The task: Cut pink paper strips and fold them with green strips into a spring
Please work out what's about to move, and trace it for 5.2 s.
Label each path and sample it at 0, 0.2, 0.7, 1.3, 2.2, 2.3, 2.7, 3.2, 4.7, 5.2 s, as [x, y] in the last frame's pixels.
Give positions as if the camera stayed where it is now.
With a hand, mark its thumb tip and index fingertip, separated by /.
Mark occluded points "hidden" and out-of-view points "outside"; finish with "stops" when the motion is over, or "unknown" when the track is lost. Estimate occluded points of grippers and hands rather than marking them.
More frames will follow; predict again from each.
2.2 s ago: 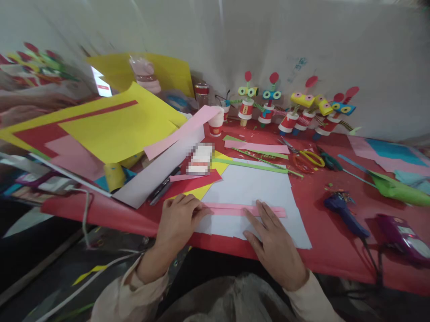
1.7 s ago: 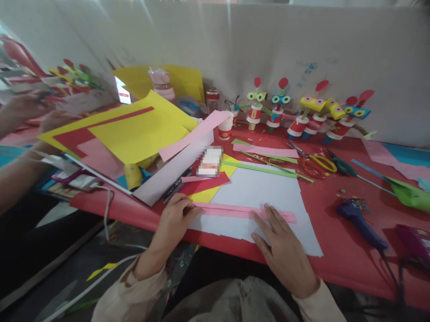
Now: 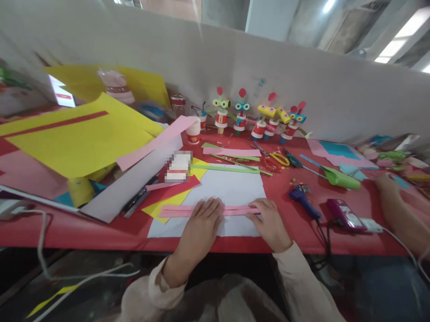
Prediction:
narrow folded pink paper strip: [210, 211] [209, 210] [196, 156] [201, 155] [187, 158] [189, 154] [196, 158] [206, 156] [228, 158] [226, 158]
left hand: [221, 219]/[226, 205] [220, 217]/[226, 206] [238, 163]/[239, 169] [230, 162]/[229, 162] [233, 164]/[232, 162] [232, 160]/[231, 159] [229, 159]/[225, 159] [225, 156]/[222, 156] [208, 150]/[205, 153] [218, 149]/[216, 151]
right hand: [249, 212]/[248, 208] [249, 214]/[248, 211] [236, 168]/[237, 168] [237, 163]/[236, 162] [239, 161]/[240, 161] [239, 161]/[240, 161] [238, 161]/[236, 162] [242, 158]/[239, 161] [243, 161]/[244, 161] [243, 160]/[241, 160]

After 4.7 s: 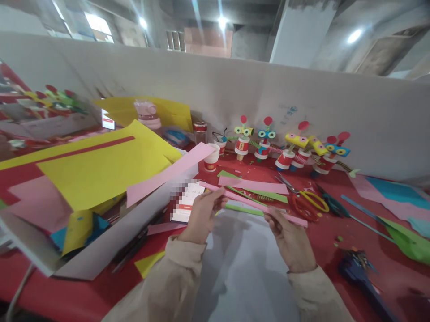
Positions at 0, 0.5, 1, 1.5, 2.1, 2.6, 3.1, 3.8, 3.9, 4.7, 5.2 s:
narrow folded pink paper strip: [250, 203] [248, 205] [251, 212] [263, 207] [262, 210] [270, 214] [269, 212] [260, 212] stops
left hand: [226, 190]/[223, 193] [240, 194]/[237, 193] [254, 209]/[250, 206] [221, 191]/[217, 189] [245, 203]/[245, 200] [256, 211]/[255, 210] [253, 207]/[253, 208] [244, 201]/[242, 204] [249, 204]/[248, 204] [241, 198]/[241, 202] [248, 207]/[246, 205]
right hand: [271, 210]/[272, 209] [271, 211]/[268, 208] [265, 212]/[262, 210] [276, 210]/[274, 208] [273, 210]/[272, 207] [269, 212]/[267, 212] [268, 212]/[263, 212] [246, 232]/[239, 242] [246, 226]/[244, 215] [252, 214]/[250, 218] [253, 214]/[252, 219]

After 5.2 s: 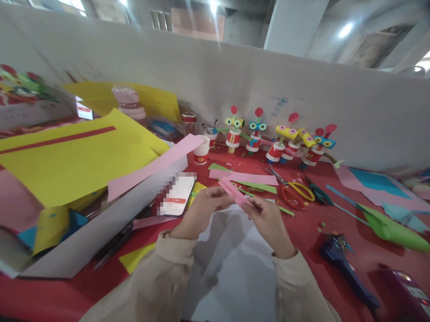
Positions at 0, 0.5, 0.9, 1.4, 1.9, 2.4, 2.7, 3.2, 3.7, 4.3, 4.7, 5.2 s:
narrow folded pink paper strip: [249, 205] [247, 206] [247, 205] [246, 211] [245, 205] [238, 199] [234, 197] [213, 181] [209, 182] [204, 183] stops
left hand: [237, 198]/[235, 196] [238, 198]/[235, 198] [239, 200]/[235, 197] [222, 185]/[219, 184] unknown
right hand: [243, 204]/[242, 209] [238, 207]/[237, 204] [240, 208]/[241, 216] [239, 212]/[244, 220] [240, 210]/[243, 217] [249, 215]/[253, 223] [242, 214]/[244, 221] [248, 209]/[248, 216] [255, 198]/[252, 201] [246, 201]/[244, 203] stops

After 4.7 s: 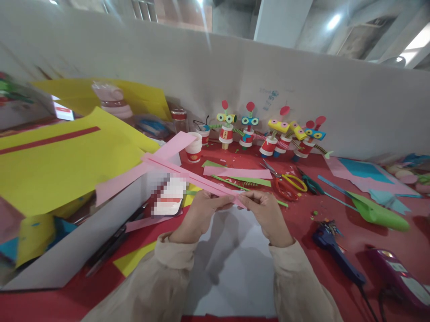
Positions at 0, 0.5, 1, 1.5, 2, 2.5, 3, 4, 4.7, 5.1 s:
narrow folded pink paper strip: [196, 180] [195, 179] [191, 179] [187, 184] [192, 181] [191, 182] [189, 183] [195, 180] [200, 183] [201, 179]
left hand: [236, 197]/[234, 197] [233, 193]/[235, 197] [231, 190]/[229, 199] [224, 191]/[224, 189] [229, 191]/[228, 190] [230, 190]/[228, 190] [234, 194]/[232, 194] [226, 188]/[224, 190] [231, 191]/[231, 193] [212, 178]/[211, 181]
right hand: [239, 197]/[237, 199] [239, 198]/[237, 200] [238, 197]/[237, 196] [240, 197]/[237, 192] [242, 193]/[238, 192] [242, 195]/[240, 191] [237, 197]/[233, 192] [236, 199]/[233, 205] stops

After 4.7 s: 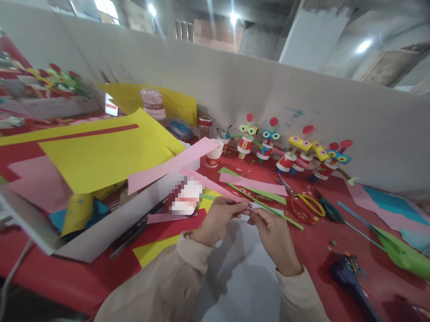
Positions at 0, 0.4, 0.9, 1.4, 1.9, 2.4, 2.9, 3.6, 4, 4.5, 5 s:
narrow folded pink paper strip: [219, 189] [221, 185] [223, 192] [234, 194] [223, 187] [227, 196] [237, 181] [217, 180] [223, 191] [222, 175] [216, 177]
left hand: [249, 202]/[249, 204] [232, 186]/[230, 188] [215, 178]/[212, 180] [188, 167]/[186, 169] [240, 196]/[237, 201] [202, 171]/[201, 173] [241, 197]/[240, 195] [244, 200]/[240, 205] [213, 178]/[207, 180] [246, 199]/[243, 202] [227, 182]/[220, 183]
right hand: [254, 214]/[248, 219] [255, 214]/[250, 218] [254, 218]/[251, 227] [265, 216]/[261, 225] [253, 218]/[248, 226] [256, 221]/[253, 233] [259, 213]/[256, 221] [250, 215]/[248, 227] [260, 219]/[257, 230] [250, 216]/[245, 222] [263, 208]/[260, 212]

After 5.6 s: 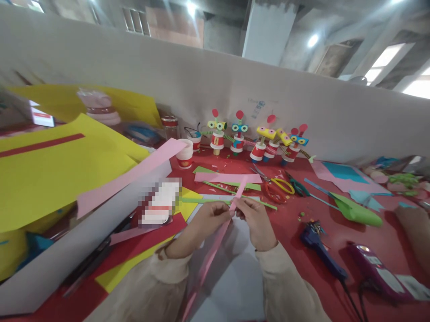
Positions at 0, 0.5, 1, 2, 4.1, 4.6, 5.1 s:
narrow folded pink paper strip: [220, 235] [225, 240] [244, 210] [222, 224] stops
blue hot glue gun: [321, 249] [321, 249] [321, 249] [317, 242] [281, 221] [275, 226] [303, 230]
left hand: [236, 211]/[233, 217] [240, 221]/[238, 232] [222, 226]/[219, 229] [224, 220]/[223, 223] [224, 219]/[223, 225] [228, 221]/[223, 225] [221, 221]/[221, 226]
right hand: [236, 198]/[235, 209] [252, 192]/[250, 199] [278, 188]/[275, 194] [320, 256]/[322, 241] [277, 227]/[276, 237] [268, 231]/[268, 239] [305, 239]/[308, 235]

